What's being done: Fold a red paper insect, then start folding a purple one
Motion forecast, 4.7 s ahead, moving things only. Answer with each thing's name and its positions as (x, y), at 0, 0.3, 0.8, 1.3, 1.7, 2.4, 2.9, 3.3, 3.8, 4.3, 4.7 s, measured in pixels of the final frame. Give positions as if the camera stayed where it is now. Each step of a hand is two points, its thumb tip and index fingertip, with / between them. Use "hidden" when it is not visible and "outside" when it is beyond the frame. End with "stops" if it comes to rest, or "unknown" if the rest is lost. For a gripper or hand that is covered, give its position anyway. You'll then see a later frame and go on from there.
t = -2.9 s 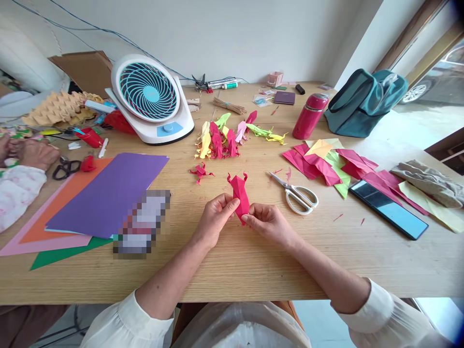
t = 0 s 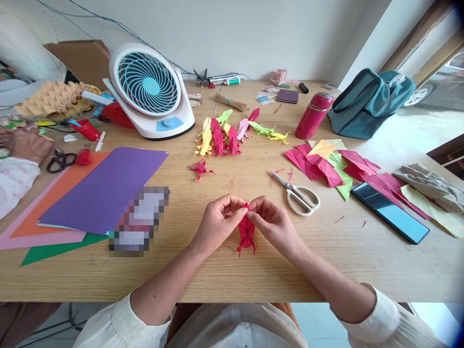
large red folded paper insect piece: (246, 228) (249, 229) (249, 232) (248, 231) (251, 230) (251, 226) (252, 227) (253, 228) (245, 221) (245, 223) (241, 214)
left hand: (248, 209)/(247, 210) (248, 209)/(246, 211) (246, 212)/(248, 214) (243, 212)/(250, 217) (248, 211)/(247, 214) (250, 211)/(245, 212) (250, 212)/(244, 215) (250, 211)/(244, 217) (239, 201)/(235, 208) (239, 204)/(238, 210) (235, 199)/(229, 207)
right hand: (244, 213)/(249, 213) (248, 209)/(251, 211) (249, 209)/(252, 211) (250, 210)/(253, 213) (249, 209)/(252, 212) (250, 207)/(251, 211) (250, 208)/(252, 213) (251, 207)/(253, 214) (245, 212)/(245, 215) (243, 215)/(245, 219) (242, 216)/(246, 224)

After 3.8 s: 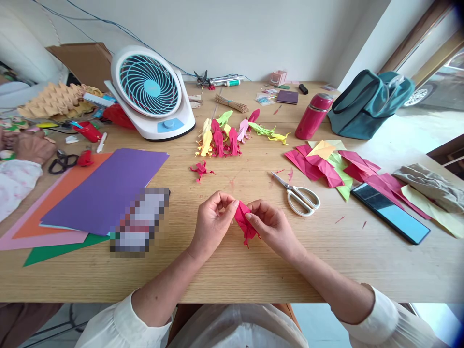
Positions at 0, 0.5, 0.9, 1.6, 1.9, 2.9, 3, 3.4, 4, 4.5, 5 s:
large red folded paper insect piece: (245, 221) (246, 223) (241, 215) (252, 212) (257, 212) (249, 210) (248, 209) (249, 211) (248, 217) (249, 219) (251, 221)
left hand: (239, 201)/(235, 209) (240, 204)/(239, 211) (235, 199)/(230, 207) (238, 206)/(250, 201) (245, 211)/(251, 210) (250, 207)/(243, 201) (250, 207)/(243, 202) (253, 208)/(249, 211) (249, 214)/(244, 213) (250, 215)/(245, 224) (251, 216)/(242, 225)
right hand: (245, 212)/(245, 216) (243, 216)/(246, 219) (243, 217)/(246, 225) (252, 206)/(253, 207) (261, 198)/(259, 207) (251, 203)/(253, 208) (250, 203)/(252, 207) (252, 203)/(253, 209) (248, 211)/(252, 212) (249, 213)/(254, 221) (254, 211)/(256, 220)

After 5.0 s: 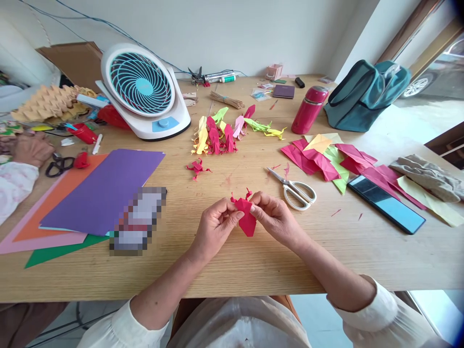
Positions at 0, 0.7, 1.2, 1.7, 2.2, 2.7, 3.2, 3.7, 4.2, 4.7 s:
large red folded paper insect piece: (246, 217) (245, 209) (245, 205) (240, 208) (242, 208) (250, 204) (249, 212) stops
small red folded paper insect piece: (197, 167) (197, 167) (197, 167) (197, 167) (197, 167) (197, 167) (198, 170) (231, 197) (229, 200) (229, 201)
left hand: (245, 211)/(238, 221) (240, 210)/(236, 221) (242, 207)/(239, 211) (241, 205)/(237, 209) (243, 206)/(239, 208) (199, 179)/(209, 170) (197, 172)/(207, 171) (227, 198)/(238, 192) (227, 201)/(233, 197) (227, 202)/(233, 197)
right hand: (248, 206)/(251, 216) (247, 205)/(252, 213) (245, 202)/(247, 210) (243, 204)/(243, 209) (243, 204)/(243, 206) (250, 198)/(254, 197) (250, 202)/(251, 202) (253, 202)/(250, 203) stops

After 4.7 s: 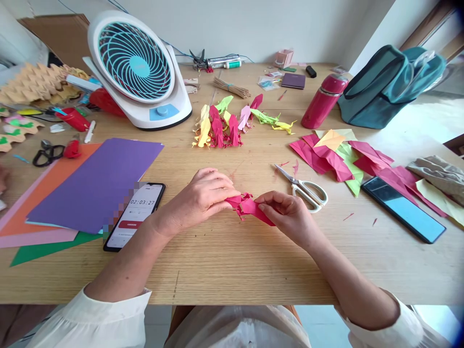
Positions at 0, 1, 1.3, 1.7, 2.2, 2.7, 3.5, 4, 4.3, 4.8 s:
small red folded paper insect piece: (235, 202) (236, 204) (236, 205) (237, 206) (238, 205) (240, 206) (244, 205) (244, 207) stops
left hand: (233, 202)/(239, 197) (237, 208)/(246, 200) (238, 210)/(246, 201) (238, 210)/(247, 201) (242, 212)/(250, 203) (245, 213)/(253, 203) (242, 209)/(253, 201) (243, 212)/(251, 203) stops
right hand: (259, 207)/(254, 206) (251, 215)/(245, 202) (251, 214)/(247, 202) (252, 213)/(247, 204) (255, 211)/(251, 205) (256, 212)/(251, 205) (256, 208)/(254, 201) (257, 211)/(254, 204) (258, 210)/(253, 205) (260, 210)/(257, 208)

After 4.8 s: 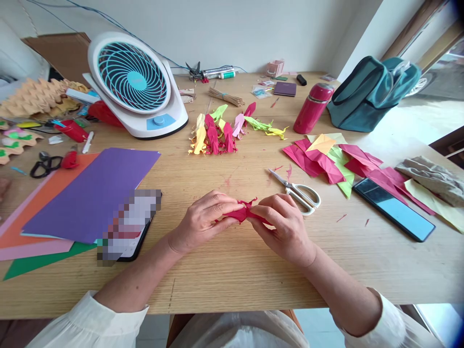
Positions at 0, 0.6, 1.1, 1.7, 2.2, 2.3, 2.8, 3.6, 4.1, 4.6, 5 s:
large red folded paper insect piece: (254, 216) (255, 217) (257, 212) (256, 217) (251, 218) (251, 218) (249, 219) (247, 220) (245, 220) (254, 223) (255, 222)
right hand: (253, 215)/(250, 213) (252, 217)/(248, 214) (251, 213)/(252, 209) (248, 217)/(246, 213) (251, 218)/(246, 214) (250, 217)/(246, 215) (248, 219)/(244, 215) (250, 221)/(242, 218) (245, 232)/(238, 214) (252, 226)/(246, 224) (251, 225)/(244, 218)

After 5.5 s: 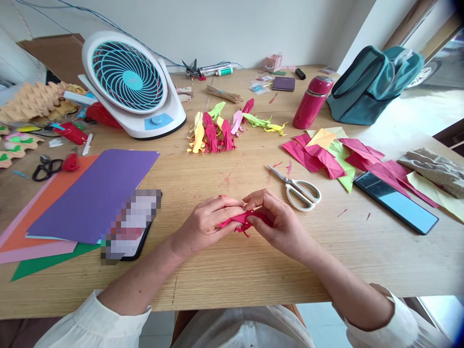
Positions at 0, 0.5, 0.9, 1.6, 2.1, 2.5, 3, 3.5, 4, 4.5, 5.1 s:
large red folded paper insect piece: (255, 217) (254, 220) (255, 220) (255, 218) (252, 216) (255, 214) (260, 212) (261, 211) (261, 212) (261, 213) (258, 206)
small red folded paper insect piece: (231, 220) (229, 220) (229, 219) (230, 220) (232, 220) (238, 217) (230, 208) (230, 209) (230, 210) (230, 211) (236, 198)
left hand: (239, 220)/(250, 215) (236, 219)/(246, 215) (237, 219)/(247, 214) (238, 220)/(247, 214) (236, 219)/(248, 213) (238, 227)/(256, 206) (236, 212)/(245, 202) (236, 213)/(244, 203) (235, 214)/(244, 204) (235, 216)/(245, 209) (223, 199)/(225, 185)
right hand: (251, 217)/(245, 212) (249, 225)/(242, 216) (249, 222)/(243, 219) (254, 219)/(247, 212) (258, 214)/(246, 210) (259, 215)/(246, 204) (251, 216)/(252, 204) (252, 214)/(248, 206) (252, 216)/(247, 209) (250, 218)/(251, 213) (252, 206)/(250, 204)

